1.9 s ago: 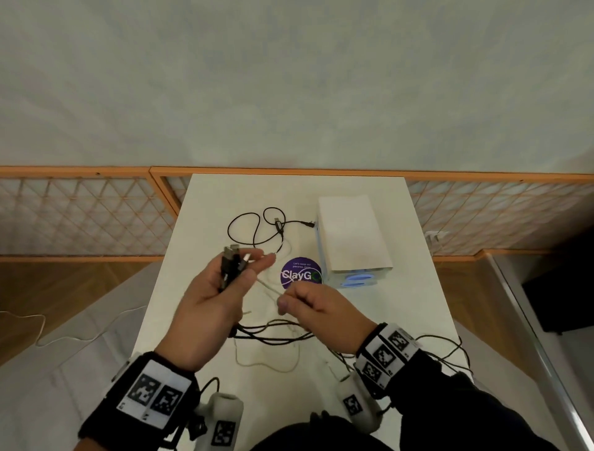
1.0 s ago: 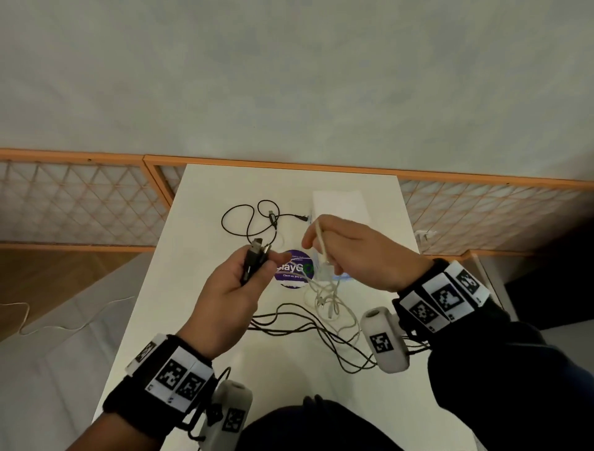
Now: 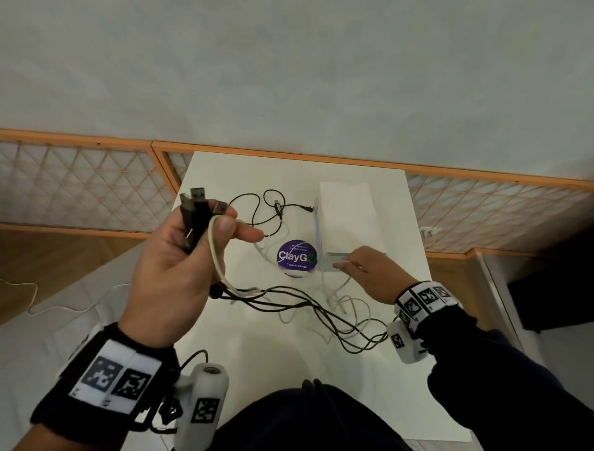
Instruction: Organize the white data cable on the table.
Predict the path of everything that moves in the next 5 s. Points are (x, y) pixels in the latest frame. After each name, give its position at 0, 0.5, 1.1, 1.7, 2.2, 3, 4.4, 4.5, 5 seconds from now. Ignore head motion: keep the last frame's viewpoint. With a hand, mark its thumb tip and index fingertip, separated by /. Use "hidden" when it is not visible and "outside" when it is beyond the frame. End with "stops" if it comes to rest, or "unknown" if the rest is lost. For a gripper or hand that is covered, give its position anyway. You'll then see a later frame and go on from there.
bundle of data cables: (251, 298) (261, 325) (275, 337) (294, 333) (288, 329) (294, 325) (300, 301) (298, 298) (295, 305)
white data cable: (329, 299) (316, 300) (326, 311) (337, 300) (309, 309) (370, 313) (304, 348) (300, 352) (303, 356)
left hand: (228, 216)/(233, 219) (241, 265)/(244, 264) (253, 299)/(263, 293) (317, 281)/(305, 293) (306, 272)/(297, 277) (295, 254)/(302, 271) (314, 296)/(316, 304) (314, 300)/(311, 306) (307, 307)/(314, 296)
right hand: (338, 261)/(351, 280) (359, 265)/(336, 258) (363, 310)/(354, 298) (352, 319)/(341, 310) (315, 330)/(306, 316) (290, 299)/(304, 320) (305, 276)/(296, 251) (308, 276)/(297, 261) (304, 286)/(288, 271)

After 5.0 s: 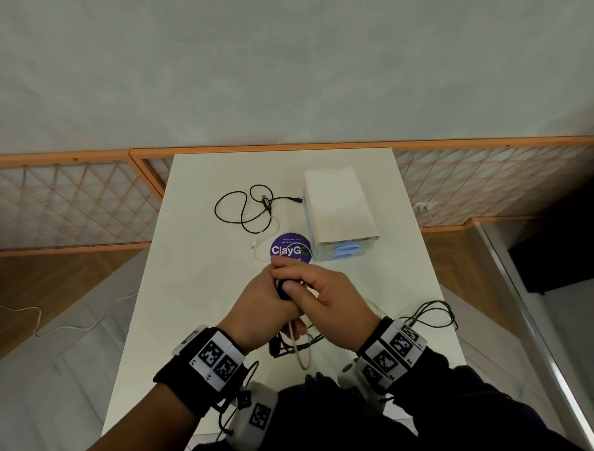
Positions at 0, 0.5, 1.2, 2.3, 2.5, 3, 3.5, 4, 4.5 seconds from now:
bundle of data cables: (286, 302) (283, 292) (271, 310) (292, 321) (294, 327) (324, 333) (318, 308) (266, 318) (281, 329)
white data cable: (299, 353) (289, 297) (331, 279) (419, 257) (422, 261) (359, 303) (339, 271) (327, 268) (393, 244)
left hand: (298, 303)/(304, 291) (288, 245)/(289, 250) (253, 261)/(246, 254) (254, 296)/(234, 314) (250, 299)/(222, 322) (307, 313)/(303, 293) (302, 274)/(292, 282) (196, 274)/(180, 287) (225, 298)/(206, 314)
right hand: (292, 283)/(274, 269) (274, 304)/(289, 242) (367, 261)/(372, 277) (581, 232)/(568, 244) (586, 227)/(574, 237) (369, 286)/(365, 294) (352, 274)/(353, 278) (412, 263)/(402, 271) (534, 185)/(506, 179)

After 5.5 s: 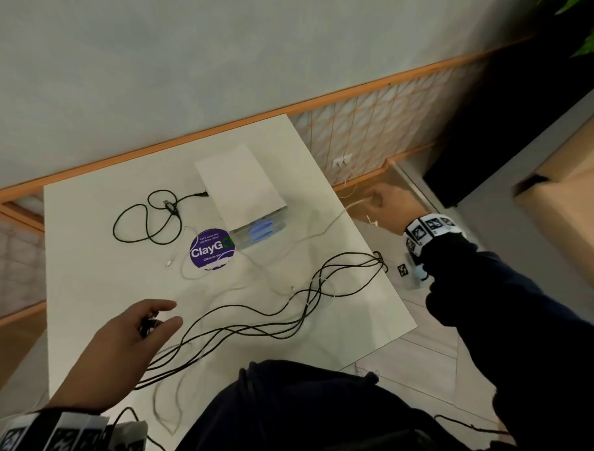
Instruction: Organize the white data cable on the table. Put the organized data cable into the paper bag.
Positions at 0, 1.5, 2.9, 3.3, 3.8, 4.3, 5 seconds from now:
bundle of data cables: (227, 327) (180, 340) (198, 358) (188, 326) (187, 304) (153, 307) (128, 339)
white data cable: (278, 246) (207, 361) (258, 342) (228, 342) (194, 352) (186, 340) (177, 328)
thin white cable: (188, 270) (168, 277) (225, 248) (204, 286) (263, 247) (246, 245) (238, 230)
left hand: (179, 324)/(179, 313) (153, 271)/(173, 278) (208, 298)/(206, 304) (193, 262)/(186, 274) (171, 251)/(166, 262) (121, 251)/(128, 270) (120, 289)/(116, 306)
right hand: (360, 205)/(365, 198) (169, 280)/(173, 284) (227, 245)/(213, 254) (207, 287)/(203, 295) (177, 315)/(158, 280) (140, 316)/(145, 318) (172, 214)/(185, 212)

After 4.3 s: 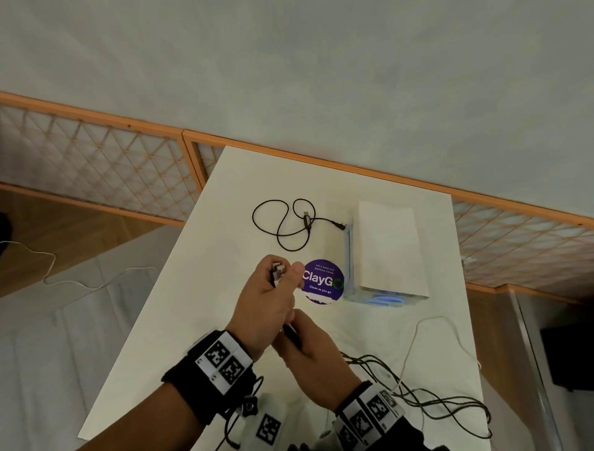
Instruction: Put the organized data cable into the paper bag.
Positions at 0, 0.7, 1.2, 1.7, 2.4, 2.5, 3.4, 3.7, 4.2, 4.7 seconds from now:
bundle of data cables: (291, 333) (247, 339) (249, 346) (297, 357) (450, 331) (461, 330) (477, 343) (480, 337) (467, 330) (392, 276)
white data cable: (311, 397) (295, 365) (300, 369) (335, 397) hidden hidden hidden hidden hidden hidden
thin white cable: (414, 339) (408, 314) (405, 299) (430, 336) hidden hidden hidden hidden hidden hidden
short black USB cable: (290, 220) (290, 220) (290, 224) (324, 263) hidden hidden hidden hidden hidden hidden
left hand: (297, 264)/(288, 282) (262, 286)/(250, 298) (270, 295)/(257, 305) (325, 288)/(322, 299) (491, 300)/(500, 255) (496, 292)/(521, 227) (478, 264)/(493, 294) (524, 247)/(524, 319) (513, 294)/(550, 288) (384, 91)/(397, 105)
right hand: (274, 331)/(275, 334) (308, 229)/(317, 232) (312, 257)/(318, 259) (353, 311)/(349, 318) (467, 340)/(430, 328) (471, 339)/(435, 312) (438, 338)/(448, 351) (426, 333)/(420, 343) (412, 337)/(420, 362) (393, 315)/(416, 334)

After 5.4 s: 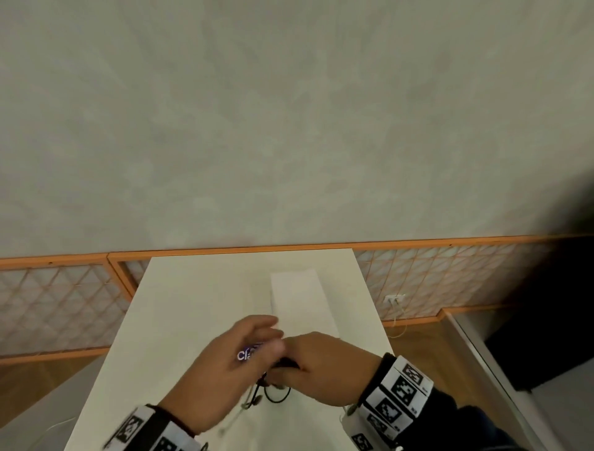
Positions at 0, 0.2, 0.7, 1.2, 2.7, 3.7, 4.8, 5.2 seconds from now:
bundle of data cables: (278, 364) (284, 344) (283, 322) (283, 339) (249, 331) (191, 278) (249, 323) (206, 348)
left hand: (276, 339)/(279, 321) (291, 352)/(288, 351) (259, 320)/(244, 352) (276, 326)/(266, 358) (272, 302)/(285, 336) (260, 255)/(226, 316) (280, 288)/(268, 333) (236, 316)/(211, 356)
right hand: (268, 369)/(275, 376) (285, 348)/(294, 352) (302, 339)/(311, 348) (269, 346)/(278, 355) (241, 363)/(240, 348) (406, 399)/(409, 402) (268, 392)/(271, 381) (283, 419)/(297, 425)

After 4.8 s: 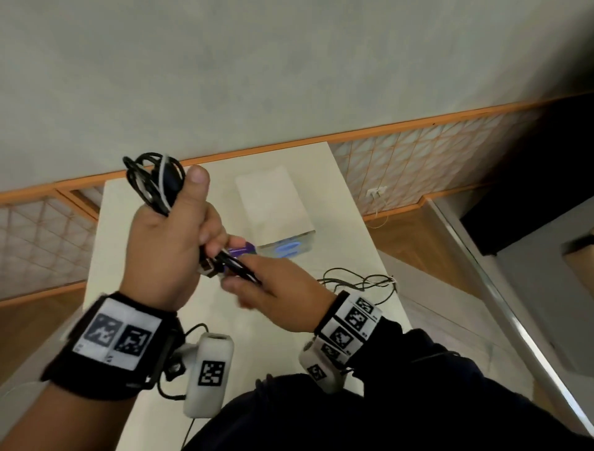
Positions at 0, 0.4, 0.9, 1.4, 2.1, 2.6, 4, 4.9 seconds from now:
bundle of data cables: (181, 219) (144, 253) (242, 281) (231, 263) (226, 249) (171, 236) (240, 283) (243, 243)
left hand: (200, 168)/(196, 223) (167, 214)/(145, 259) (268, 309)/(266, 296) (269, 276)/(253, 277) (253, 251)/(255, 258) (170, 189)/(174, 213) (244, 300)/(250, 292) (265, 245)/(252, 274)
right hand: (224, 284)/(231, 275) (249, 305)/(265, 308) (255, 294)/(236, 290) (252, 237)/(249, 248) (217, 206)/(205, 197) (209, 283)/(218, 280) (236, 301)/(232, 301) (274, 196)/(241, 193)

